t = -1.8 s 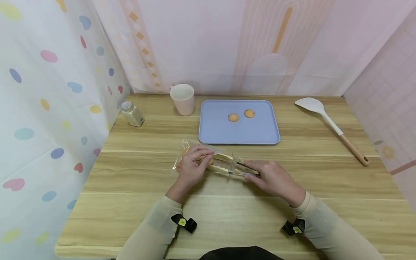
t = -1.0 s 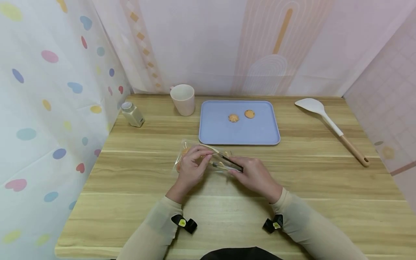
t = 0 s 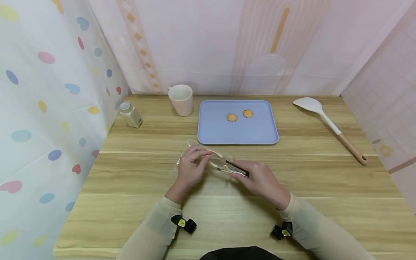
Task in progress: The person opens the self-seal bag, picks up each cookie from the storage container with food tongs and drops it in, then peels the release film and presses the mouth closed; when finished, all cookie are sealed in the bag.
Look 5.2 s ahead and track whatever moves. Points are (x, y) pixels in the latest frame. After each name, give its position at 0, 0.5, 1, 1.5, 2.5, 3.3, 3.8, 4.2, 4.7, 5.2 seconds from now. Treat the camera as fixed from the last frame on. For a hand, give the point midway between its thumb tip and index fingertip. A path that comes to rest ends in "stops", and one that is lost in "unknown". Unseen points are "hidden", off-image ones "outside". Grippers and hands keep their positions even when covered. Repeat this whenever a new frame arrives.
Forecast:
cream-tipped metal food tongs: (224, 165) (242, 172) (268, 150) (256, 131) (248, 126) (250, 126) (252, 130) (255, 134) (251, 136) (253, 136)
scalloped flower-shaped cookie: (231, 117) (231, 117) (231, 117) (231, 117) (231, 117) (232, 117) (234, 120) (236, 125) stops
right hand: (221, 168) (246, 175) (271, 155) (255, 134) (247, 131) (246, 131) (251, 135) (254, 139) (250, 141) (252, 142)

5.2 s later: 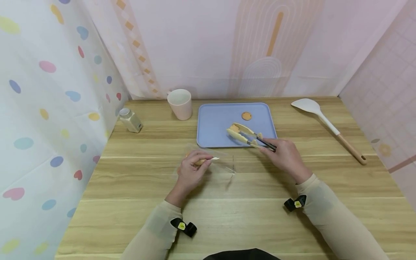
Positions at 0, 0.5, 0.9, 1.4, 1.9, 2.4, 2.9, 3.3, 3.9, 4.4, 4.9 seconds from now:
cream-tipped metal food tongs: (252, 138) (261, 147) (265, 167) (251, 173) (232, 169) (221, 167) (218, 166) (220, 166) (241, 172) (267, 167) (272, 137)
scalloped flower-shaped cookie: (234, 129) (240, 135) (240, 154) (227, 165) (211, 163) hidden hidden hidden hidden hidden hidden
right hand: (251, 144) (263, 155) (269, 173) (254, 178) (233, 172) (222, 171) (219, 170) (222, 170) (243, 174) (270, 170) (270, 142)

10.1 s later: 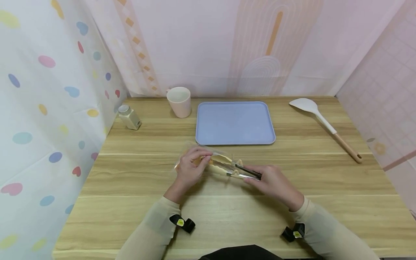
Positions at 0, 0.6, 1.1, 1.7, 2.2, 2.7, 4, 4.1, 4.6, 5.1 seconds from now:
cream-tipped metal food tongs: (232, 168) (221, 164) (218, 163) (218, 164) (225, 167) (254, 172) (305, 139) (306, 140) (311, 143) (310, 144)
right hand: (233, 172) (221, 169) (218, 168) (219, 168) (227, 171) (259, 174) (298, 148) (300, 148) (306, 150) (306, 153)

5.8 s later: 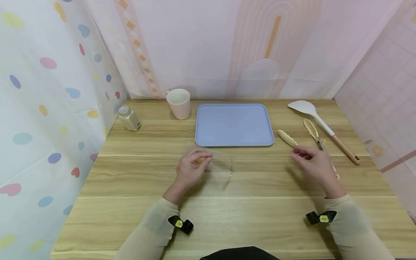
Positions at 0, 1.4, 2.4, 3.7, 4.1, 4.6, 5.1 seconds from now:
clear self-seal cookie bag: (211, 164) (209, 168) (213, 178) stops
scalloped flower-shaped cookie: hidden (197, 167) (203, 180) stops
left hand: (202, 157) (185, 156) (208, 153) (221, 150) stops
right hand: (281, 151) (222, 162) (223, 156) (225, 151) stops

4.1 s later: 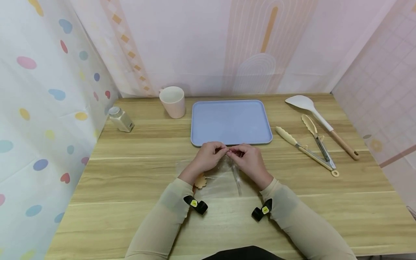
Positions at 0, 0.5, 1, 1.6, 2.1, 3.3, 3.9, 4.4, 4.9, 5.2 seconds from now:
clear self-seal cookie bag: (213, 178) (213, 178) (213, 179) (213, 179) (213, 179) (214, 179) (213, 180) (213, 179) (212, 168) (209, 165)
scalloped flower-shaped cookie: (201, 182) (201, 181) (201, 181) (202, 182) (202, 182) (203, 182) (202, 182) (202, 183) (205, 175) (207, 170)
thin clear release film strip: (236, 176) (235, 175) (236, 175) (237, 175) (236, 176) (236, 175) (236, 175) (236, 174) (239, 156) (241, 143)
left hand: (219, 150) (218, 151) (219, 152) (219, 152) (219, 153) (221, 153) (220, 153) (216, 151) (203, 140) (195, 135)
right hand: (218, 151) (219, 150) (221, 151) (221, 151) (221, 153) (225, 155) (227, 155) (228, 153) (236, 145) (239, 142)

